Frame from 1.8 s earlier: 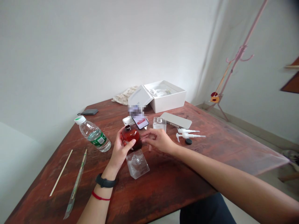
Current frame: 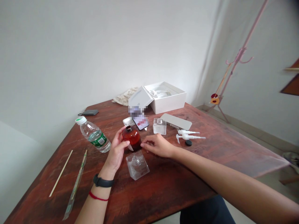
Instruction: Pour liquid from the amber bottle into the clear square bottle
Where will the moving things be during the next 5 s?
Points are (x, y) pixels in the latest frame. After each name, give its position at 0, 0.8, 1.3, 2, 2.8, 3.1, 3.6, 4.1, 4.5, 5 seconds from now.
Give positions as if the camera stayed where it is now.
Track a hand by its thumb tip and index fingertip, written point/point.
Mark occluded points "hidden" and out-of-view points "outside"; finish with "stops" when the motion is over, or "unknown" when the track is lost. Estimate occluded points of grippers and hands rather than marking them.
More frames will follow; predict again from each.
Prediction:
right hand: (141, 146)/(144, 150) (141, 146)/(144, 150) (141, 147)/(143, 150) (141, 147)/(141, 148) (142, 146)/(137, 127) stops

